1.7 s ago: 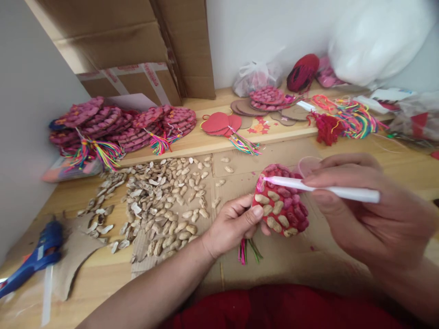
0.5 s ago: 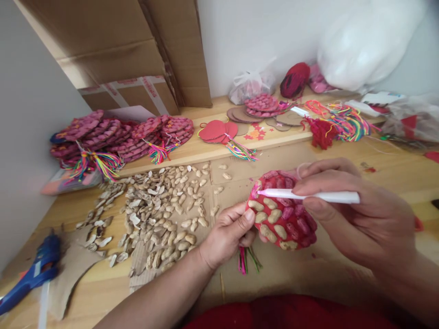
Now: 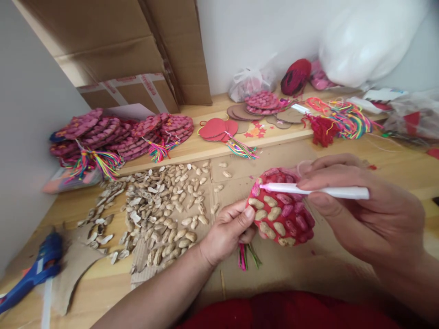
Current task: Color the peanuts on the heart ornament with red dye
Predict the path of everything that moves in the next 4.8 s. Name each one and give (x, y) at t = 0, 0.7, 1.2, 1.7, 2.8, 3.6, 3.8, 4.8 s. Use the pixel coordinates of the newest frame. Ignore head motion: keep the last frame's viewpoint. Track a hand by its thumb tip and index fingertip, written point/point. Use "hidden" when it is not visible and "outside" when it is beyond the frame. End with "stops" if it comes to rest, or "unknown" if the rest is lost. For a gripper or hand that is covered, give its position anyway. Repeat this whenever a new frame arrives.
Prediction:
white pen with pink tip: (315, 190) (301, 212) (323, 192) (307, 199) (303, 197) (308, 196) (305, 194) (306, 192)
left hand: (253, 209)/(262, 222) (256, 209)/(271, 212) (250, 205)/(262, 220) (247, 203)/(259, 221) (246, 201)/(254, 219) (247, 201)/(255, 220) (247, 201)/(254, 219) (246, 204)/(249, 220)
right hand: (306, 196)/(302, 187) (291, 218)/(286, 210) (308, 198)/(305, 191) (300, 203)/(293, 195) (298, 202)/(292, 199) (302, 201)/(296, 199) (301, 200)/(294, 196) (303, 198)/(296, 191)

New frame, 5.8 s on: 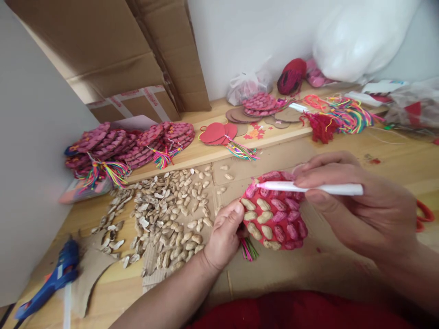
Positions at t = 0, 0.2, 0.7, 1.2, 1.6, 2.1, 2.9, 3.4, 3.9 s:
red ornament with partly dyed peanuts: (274, 211) (272, 207) (269, 207) (255, 200) (269, 205) (280, 199) (274, 200) stops
white pen with pink tip: (310, 188) (315, 190) (354, 174) (353, 155) (323, 170) (321, 169) (319, 171) (387, 175) (341, 187)
left hand: (242, 204)/(257, 208) (240, 204)/(257, 201) (235, 203)/(249, 196) (228, 199)/(235, 196) (247, 204)/(253, 204) (259, 199)/(271, 210) (251, 204)/(263, 206) (252, 209)/(263, 199) (258, 212)/(273, 212)
right hand: (306, 193)/(301, 185) (308, 197)/(304, 186) (337, 177)/(338, 167) (350, 151)/(344, 151) (319, 169)/(314, 170) (316, 168)/(312, 167) (315, 170)/(311, 170) (379, 175)/(375, 166) (331, 194)/(327, 183)

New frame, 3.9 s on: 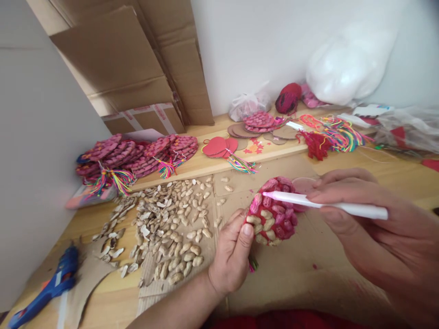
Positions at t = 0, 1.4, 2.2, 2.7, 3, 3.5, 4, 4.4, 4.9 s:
red ornament with partly dyed peanuts: (272, 212) (267, 205) (266, 205) (270, 211) (272, 212) stops
white pen with pink tip: (325, 204) (327, 210) (324, 217) (312, 222) (311, 209) (308, 215) (309, 210) (306, 211) (303, 216)
left hand: (254, 224)/(268, 225) (253, 227)/(267, 211) (252, 228)/(266, 212) (243, 219)/(261, 215) (240, 218)/(256, 214) (240, 217)/(257, 223) (239, 217)/(256, 225) stops
right hand: (318, 210)/(312, 200) (318, 213)/(310, 207) (315, 218)/(309, 215) (304, 226)/(298, 218) (303, 217)/(298, 207) (300, 219)/(295, 210) (304, 218)/(299, 208) (302, 220)/(297, 211) (299, 221)/(293, 213)

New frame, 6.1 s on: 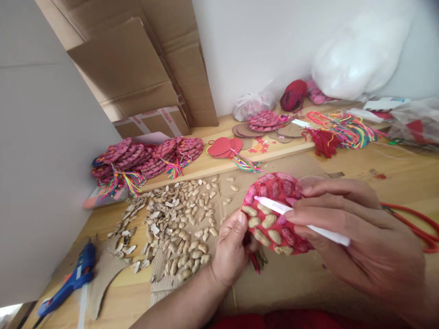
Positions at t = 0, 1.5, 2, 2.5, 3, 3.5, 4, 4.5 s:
red ornament with partly dyed peanuts: (279, 213) (277, 213) (271, 210) (274, 210) (279, 216) (277, 215) (269, 209) (264, 202)
white pen with pink tip: (303, 219) (298, 220) (299, 228) (312, 218) (303, 205) (298, 216) (306, 211) (309, 209)
left hand: (243, 212)/(255, 227) (245, 211)/(254, 228) (251, 216)/(266, 225) (252, 217)/(269, 224) (245, 210)/(256, 227) (243, 208)/(249, 227) (241, 206)/(252, 220) (237, 209)/(250, 202)
right hand: (302, 223)/(292, 215) (298, 225)/(288, 216) (297, 233)/(285, 224) (303, 223)/(293, 214) (302, 212)/(294, 203) (296, 221)/(286, 213) (302, 217)/(294, 208) (303, 214)/(297, 204)

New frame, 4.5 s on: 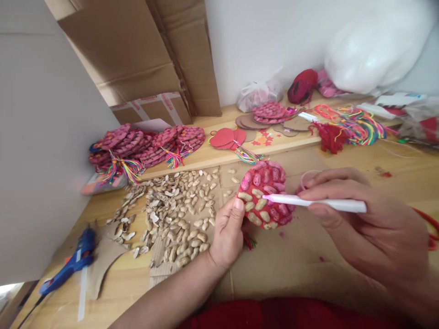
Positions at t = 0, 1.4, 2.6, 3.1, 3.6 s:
white pen with pink tip: (315, 203) (311, 204) (323, 179) (322, 180) hidden
left hand: (239, 200)/(252, 195) (238, 196)/(250, 204) (239, 195)/(246, 198) (243, 198)/(252, 202) (247, 201)/(260, 203)
right hand: (308, 207)/(303, 197) (308, 209)/(300, 199) (316, 176)/(316, 176) (316, 177)/(314, 177) unknown

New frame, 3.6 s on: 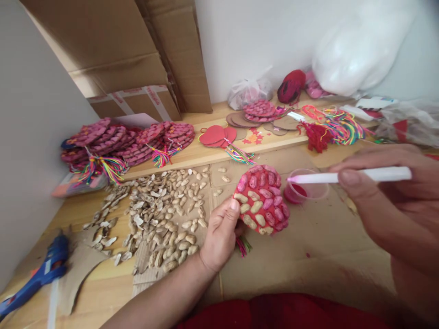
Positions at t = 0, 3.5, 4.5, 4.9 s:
left hand: (236, 200)/(250, 202) (239, 206)/(253, 216) (237, 201)/(255, 206) (236, 199)/(252, 202)

